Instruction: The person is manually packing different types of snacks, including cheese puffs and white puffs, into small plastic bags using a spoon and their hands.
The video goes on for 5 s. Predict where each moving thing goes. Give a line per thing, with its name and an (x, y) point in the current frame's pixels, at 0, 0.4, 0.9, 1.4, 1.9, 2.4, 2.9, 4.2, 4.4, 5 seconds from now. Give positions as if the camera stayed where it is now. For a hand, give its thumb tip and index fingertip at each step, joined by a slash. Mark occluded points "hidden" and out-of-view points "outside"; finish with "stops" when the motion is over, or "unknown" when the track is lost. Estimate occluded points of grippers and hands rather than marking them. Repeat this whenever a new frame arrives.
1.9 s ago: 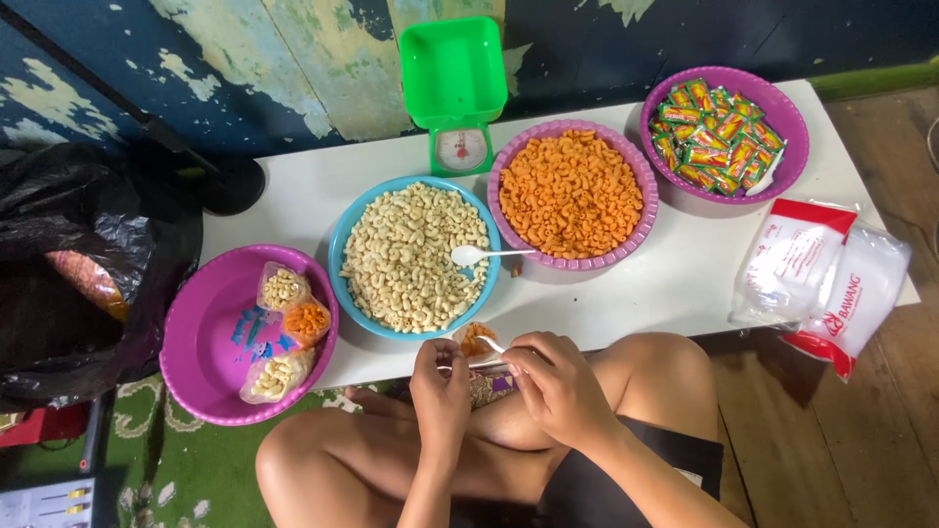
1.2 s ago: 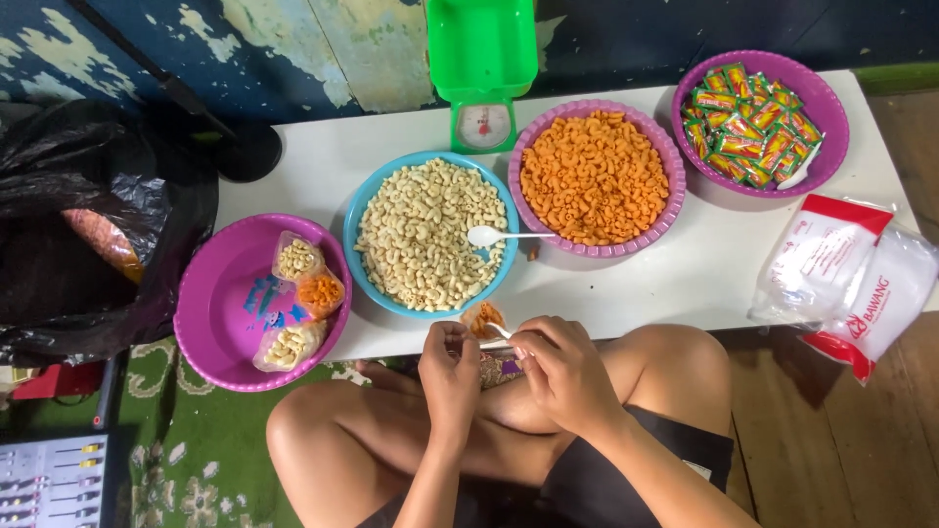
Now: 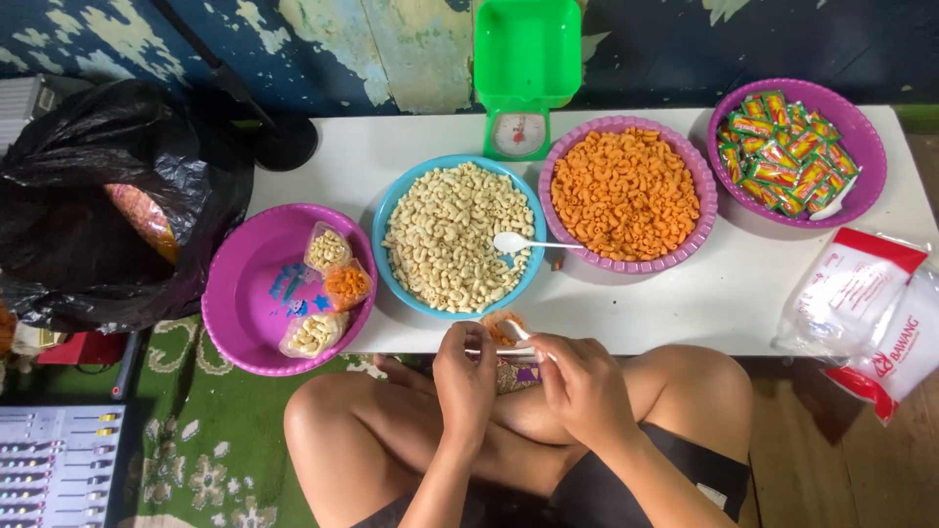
white plastic spoon: (525, 336) (536, 334) (525, 336) (522, 335) (531, 337) (520, 336) (514, 337) (549, 317) (567, 304) (688, 280)
left hand: (484, 337)/(487, 338) (485, 338)/(488, 337) (483, 338)/(488, 339) (484, 340)/(487, 341) (482, 341)/(487, 337) (482, 339)/(487, 340) (481, 338)/(486, 339) (466, 302)/(468, 311) (452, 301)/(455, 298) (599, 252)/(593, 241)
right hand: (547, 353)/(531, 343) (554, 349)/(538, 337) (545, 349)/(530, 344) (541, 351)/(527, 344) (549, 347)/(535, 344) (540, 354)/(521, 345) (533, 353)/(516, 346) (585, 337)/(564, 327) (607, 321)/(588, 310) (726, 289)/(711, 285)

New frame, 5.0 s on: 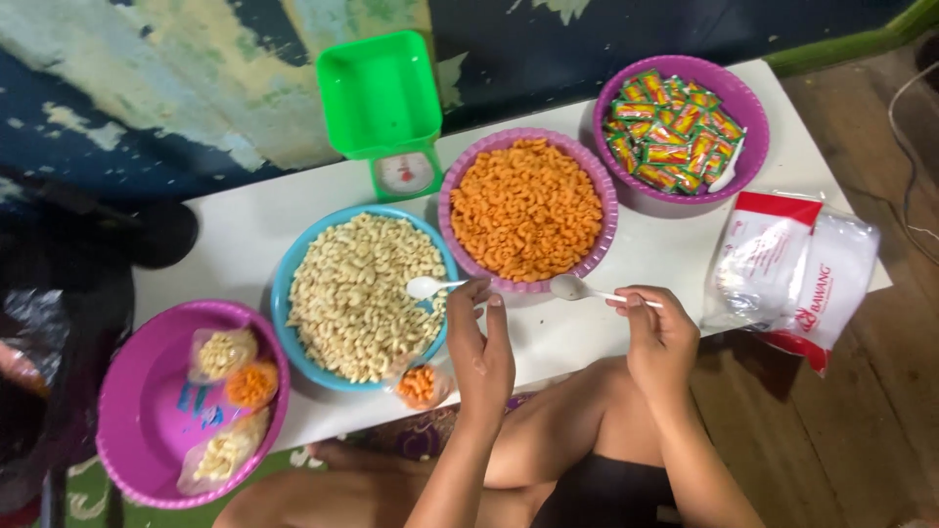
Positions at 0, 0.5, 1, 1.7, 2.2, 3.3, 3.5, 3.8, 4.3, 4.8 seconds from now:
white plastic spoon: (599, 295) (563, 271) (565, 270) (574, 261) (583, 264) (568, 261) (560, 263) (561, 266) (564, 267) (588, 251)
left hand: (494, 298)/(489, 284) (496, 285)/(495, 279) (498, 287)/(499, 285) (492, 292)/(494, 286) (489, 294)/(492, 289) (489, 295)/(492, 289) (489, 294)/(492, 290) (487, 295)/(492, 289) (487, 297)/(492, 290) (479, 325)/(484, 315)
right hand: (636, 297)/(620, 296) (592, 274)/(580, 268) (594, 271)/(581, 262) (600, 263)/(592, 256) (620, 267)/(608, 260) (599, 260)/(591, 252) (591, 261)/(583, 255) (591, 263)/(583, 259) (604, 264)/(593, 262) (627, 257)/(618, 250)

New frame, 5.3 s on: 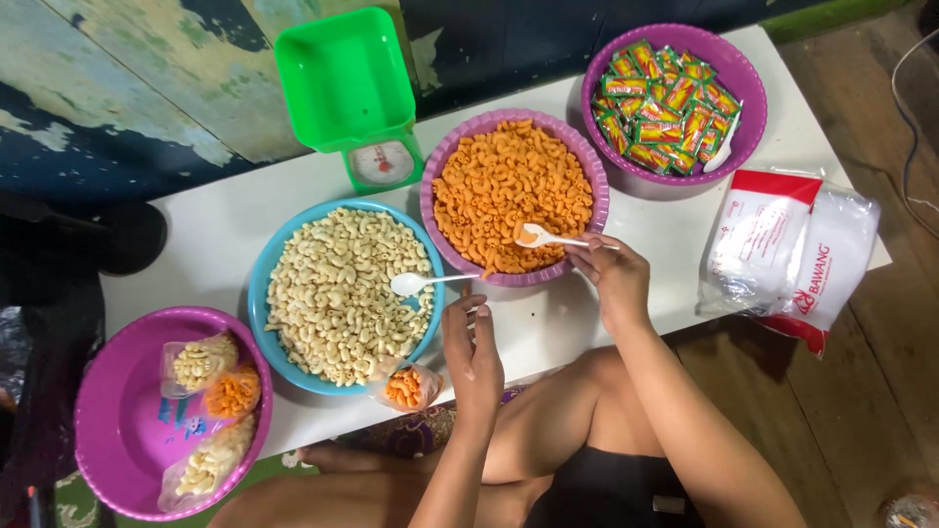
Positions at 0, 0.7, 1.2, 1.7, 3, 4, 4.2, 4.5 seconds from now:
white plastic spoon: (559, 241) (568, 231) (556, 246) (554, 251) (439, 351) (413, 404) (407, 390) (398, 403)
left hand: (474, 309)/(483, 300) (470, 317)/(479, 307) (471, 315)/(478, 306) (468, 319)/(475, 310) (385, 382)/(370, 375) (386, 399)/(380, 379) stops
right hand: (593, 243)/(583, 234) (603, 239)/(595, 229) (596, 244)/(586, 239) (588, 246)/(578, 242) (471, 337)/(456, 336) (420, 403)/(405, 414) (426, 394)/(405, 403) (428, 413)/(408, 425)

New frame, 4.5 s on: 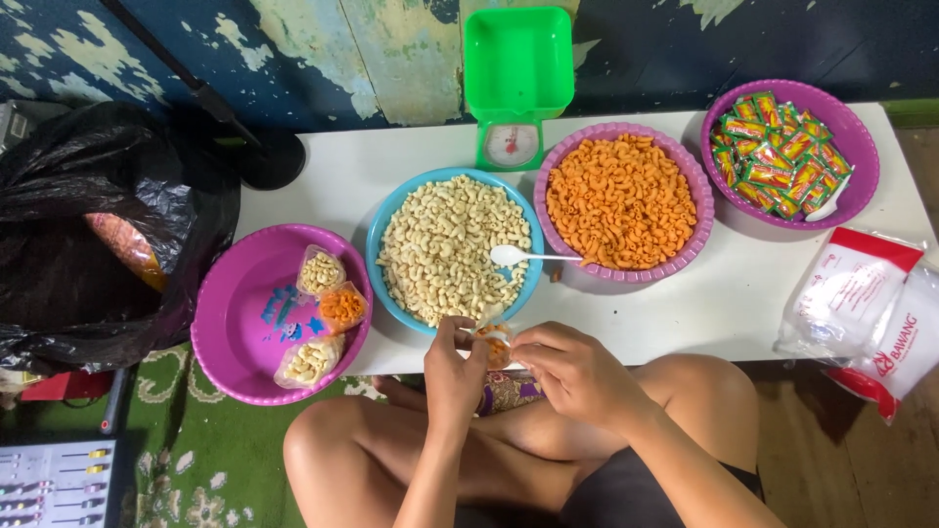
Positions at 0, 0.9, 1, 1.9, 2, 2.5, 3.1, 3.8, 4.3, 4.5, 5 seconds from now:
white plastic spoon: (506, 339) (520, 338) (518, 342) (519, 350) (512, 348) (523, 351) (516, 346) (510, 346) (510, 341) (512, 341) (520, 339)
left hand: (477, 346)/(473, 326) (484, 333)/(476, 338) (485, 334)/(474, 344) (476, 351)/(477, 353) (478, 348)/(478, 353) (482, 344)/(480, 344) (481, 341)/(479, 341) (476, 342)/(476, 341) (476, 339)/(475, 342) (472, 340)/(475, 344) (475, 330)/(479, 329)
right hand: (533, 353)/(511, 360) (536, 347)/(525, 339) (532, 351)/(520, 345) (536, 356)/(521, 350) (529, 359)/(515, 354) (534, 353)/(525, 365) (527, 350)/(517, 362) (526, 354)/(513, 367) (530, 352)/(513, 363) (533, 349)/(515, 362) (539, 347)/(526, 359)

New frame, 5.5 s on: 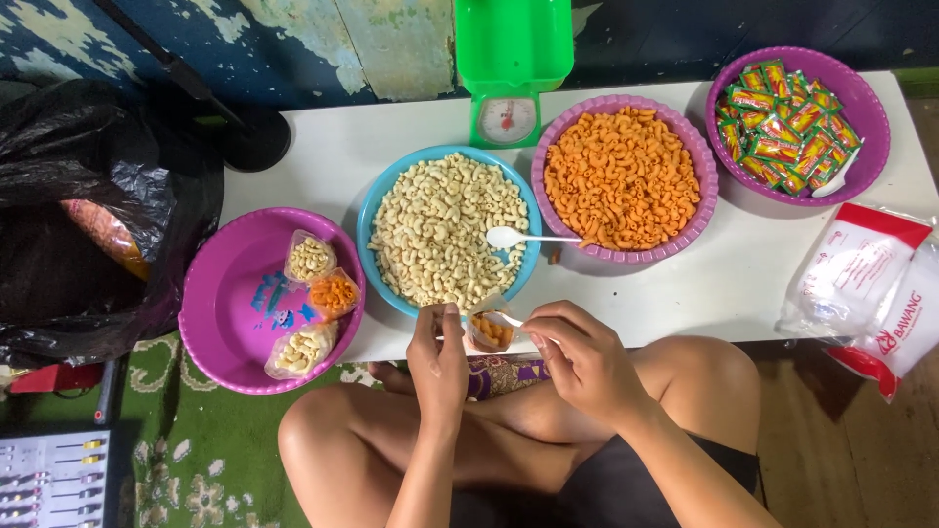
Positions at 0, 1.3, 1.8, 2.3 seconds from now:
white plastic spoon: (522, 324) (522, 331) (564, 336) (631, 336)
left hand: (445, 311)/(457, 319) (460, 321)/(459, 315) (450, 347)/(441, 330) (522, 362)/(515, 341)
right hand: (537, 329)/(521, 339) (529, 332)/(512, 338) (607, 342)/(592, 333) (687, 346)/(672, 335)

